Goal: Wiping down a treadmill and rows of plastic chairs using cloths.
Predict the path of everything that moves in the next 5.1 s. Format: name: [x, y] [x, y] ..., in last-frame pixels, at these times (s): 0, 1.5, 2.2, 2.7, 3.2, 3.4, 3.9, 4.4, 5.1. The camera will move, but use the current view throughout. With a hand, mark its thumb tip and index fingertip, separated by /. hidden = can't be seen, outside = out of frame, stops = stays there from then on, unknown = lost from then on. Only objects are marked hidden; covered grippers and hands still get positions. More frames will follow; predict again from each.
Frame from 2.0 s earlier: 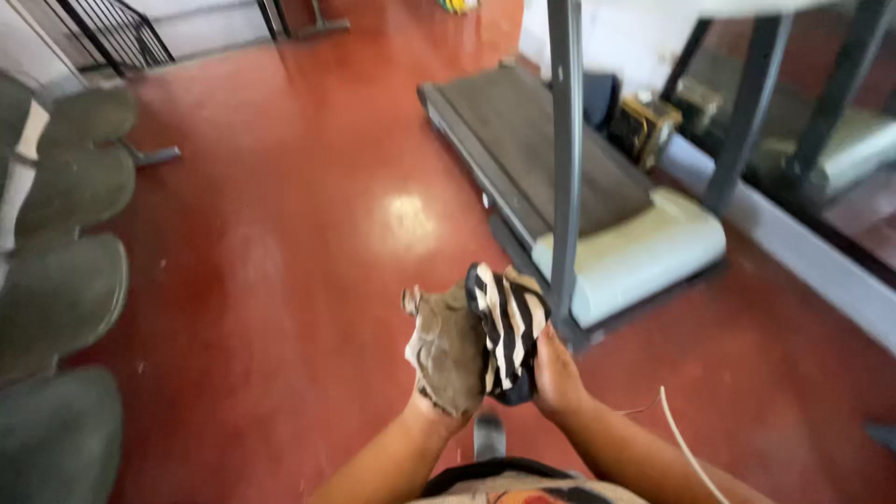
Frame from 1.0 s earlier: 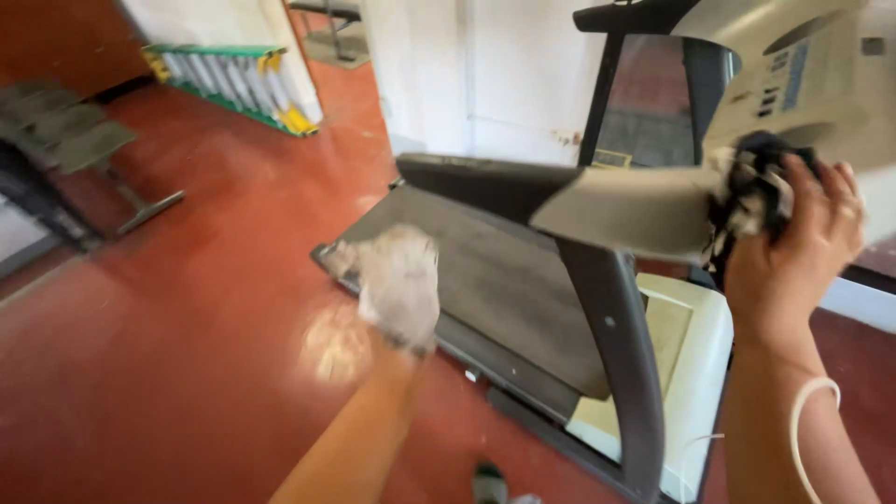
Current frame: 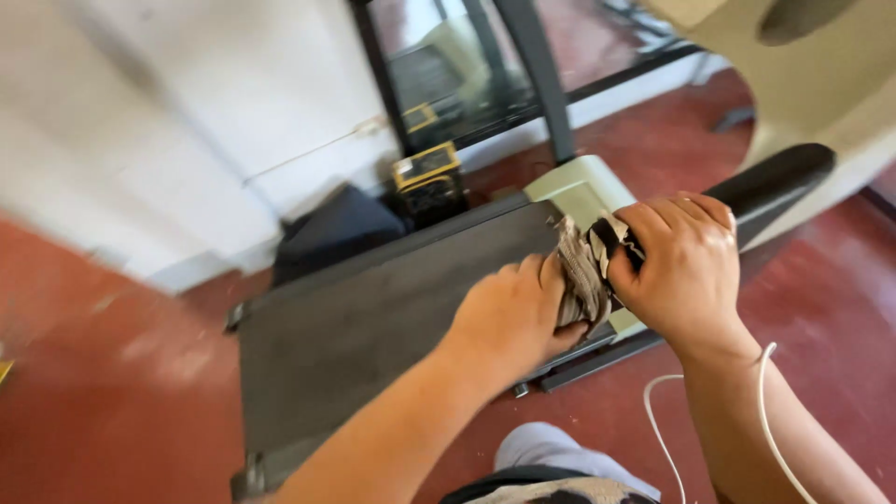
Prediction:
tan-brown cloth: [578, 277] [560, 202] outside outside [786, 57] [843, 126] outside outside outside
black-and-white striped cloth: [616, 245] [855, 219] outside [699, 300] [644, 228] [784, 188] [636, 247] [572, 198] outside
left hand: [581, 322]/[553, 264] [546, 205]/[566, 216] [731, 4]/outside outside [729, 83]/[828, 43] [785, 146]/outside [860, 107]/outside outside outside
right hand: [627, 243]/[623, 222] outside [895, 42]/outside [710, 301]/[739, 315] [667, 250]/[671, 261] [733, 184]/[867, 197] [622, 254]/[725, 252] [562, 208]/[590, 216] outside

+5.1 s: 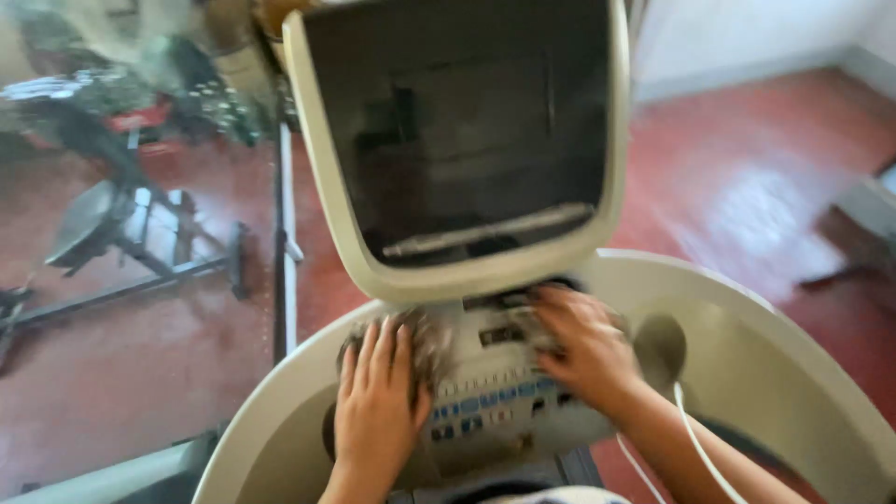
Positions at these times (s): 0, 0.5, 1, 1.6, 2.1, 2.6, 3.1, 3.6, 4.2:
tan-brown cloth: [414, 344] [452, 342] [487, 334] [373, 137] [384, 46] [376, 30] [410, 191] [398, 138] [393, 237]
black-and-white striped cloth: [543, 322] [560, 301] [570, 341] [455, 122] [482, 48] [479, 31] [475, 186] [490, 141] [546, 212]
left hand: [422, 383]/[400, 328] [487, 365]/[439, 313] [492, 361]/[484, 324] [435, 174]/[427, 110] [441, 94]/[423, 23] [426, 73]/outside [454, 237]/[437, 175] [430, 185]/[418, 123] [413, 279]/[398, 227]
right hand: [544, 359]/[535, 304] [562, 333]/[560, 279] [579, 361]/[562, 313] [450, 157]/[433, 87] [455, 78]/outside [442, 72]/outside [464, 221]/[466, 164] [478, 185]/[488, 114] [557, 234]/[534, 187]

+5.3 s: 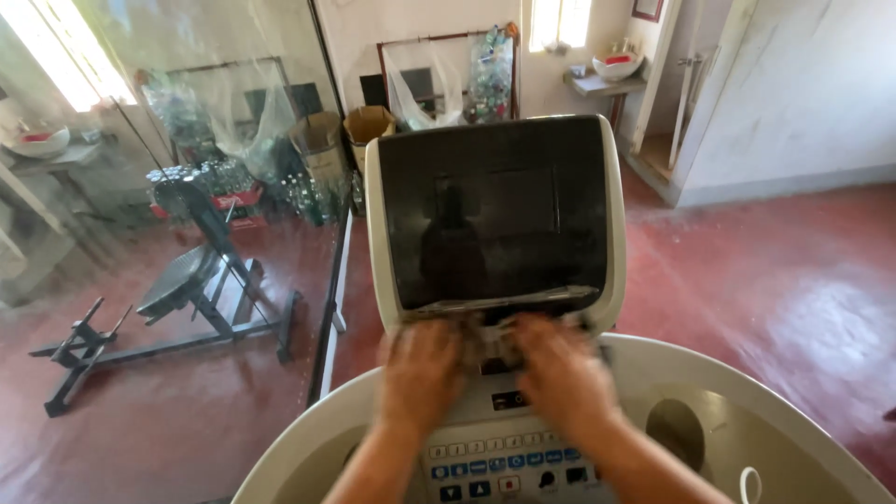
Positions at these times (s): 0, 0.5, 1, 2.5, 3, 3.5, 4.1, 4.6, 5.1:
tan-brown cloth: [437, 340] [443, 339] [375, 354] outside outside outside [269, 501] outside outside
black-and-white striped cloth: [539, 340] [600, 319] [440, 353] outside outside outside [342, 482] outside outside
left hand: [456, 373]/[453, 332] [450, 375]/[449, 329] [389, 376]/[392, 354] outside outside outside outside/[298, 489] outside outside
right hand: [523, 378]/[525, 324] [605, 364]/[589, 309] [449, 394]/[424, 355] outside outside outside outside/[319, 484] outside outside

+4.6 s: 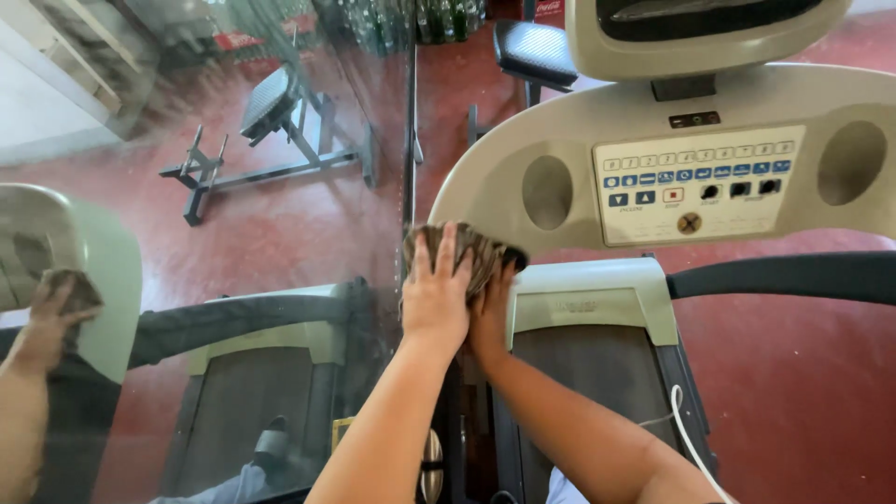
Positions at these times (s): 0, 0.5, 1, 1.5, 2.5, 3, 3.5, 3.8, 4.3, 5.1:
tan-brown cloth: [455, 255] [435, 411] [407, 329] [442, 204] [465, 186] [511, 165] [599, 132] [608, 110] [638, 114] [808, 94]
black-and-white striped cloth: [507, 265] [471, 383] [434, 296] [490, 166] [527, 235] [715, 195] [730, 132] [765, 110] [758, 114] [880, 119]
left hand: [454, 298]/[468, 255] [465, 454]/[433, 390] [448, 380]/[414, 349] [459, 234]/[440, 209] [494, 234]/[485, 180] [534, 194]/[527, 155] [637, 155]/[638, 114] [645, 131]/[635, 105] [670, 146]/[675, 97] [841, 140]/[867, 95]
right hand: [484, 287]/[497, 258] [469, 423]/[474, 385] [424, 345]/[412, 303] [459, 202]/[467, 161] [535, 240]/[539, 220] [733, 188]/[748, 165] [692, 148]/[723, 102] [745, 127]/[772, 82] [721, 114]/[736, 73] [857, 115]/outside

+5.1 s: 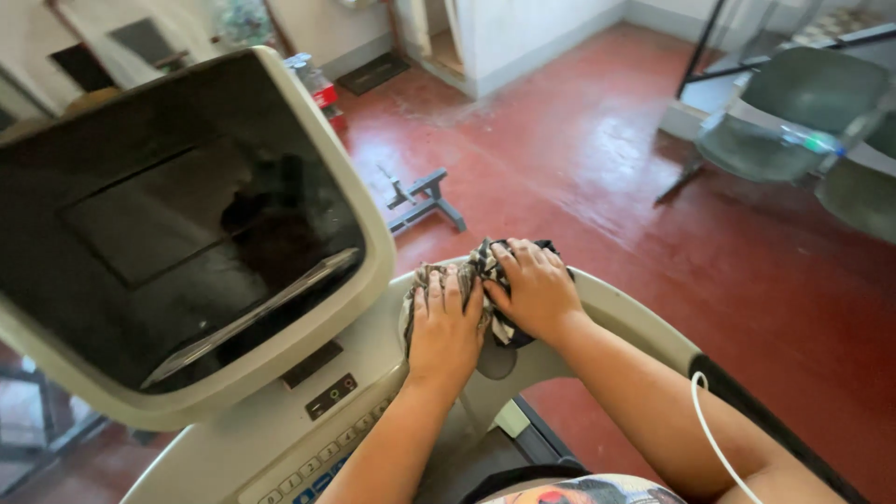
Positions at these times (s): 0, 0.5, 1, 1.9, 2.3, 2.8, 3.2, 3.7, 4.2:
tan-brown cloth: [440, 291] [564, 324] [661, 329] [763, 379] outside [601, 277] [607, 239] [600, 248] [756, 380]
black-and-white striped cloth: [504, 283] [692, 368] [742, 419] outside outside [695, 366] [606, 324] [644, 326] outside
left hand: [488, 316]/[479, 279] [586, 373]/[604, 340] [700, 390]/[722, 354] [818, 452]/[817, 393] outside [644, 297]/[641, 271] [626, 239]/[601, 236] [619, 246]/[588, 257] [805, 398]/[778, 395]
right hand: [488, 285]/[494, 245] [678, 392]/[715, 345] [714, 438]/[753, 394] [727, 450]/[728, 389] [860, 503]/outside [688, 411]/[704, 347] [578, 331]/[610, 282] [622, 349]/[655, 298] outside/[813, 464]

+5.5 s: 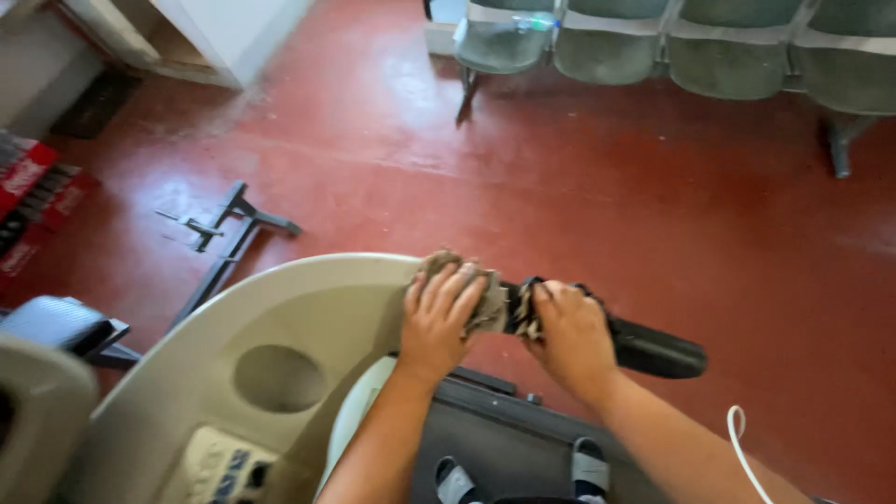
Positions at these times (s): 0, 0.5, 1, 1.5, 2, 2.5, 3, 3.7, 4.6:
tan-brown cloth: [462, 290] [310, 305] [199, 349] [190, 342] [177, 349] [205, 434] outside outside outside
black-and-white striped cloth: [535, 308] [393, 315] [289, 311] [282, 338] [274, 337] [278, 327] outside outside outside
left hand: [485, 322]/[486, 278] [341, 349]/[324, 280] [252, 368]/[192, 328] [219, 349]/[176, 344] [208, 358]/[177, 362] [258, 449]/[197, 413] outside outside outside
right hand: [529, 340]/[535, 284] [385, 369]/[366, 320] [293, 381]/[245, 331] [238, 365]/[232, 326] [238, 361]/[228, 318] [245, 378]/[231, 329] outside outside outside

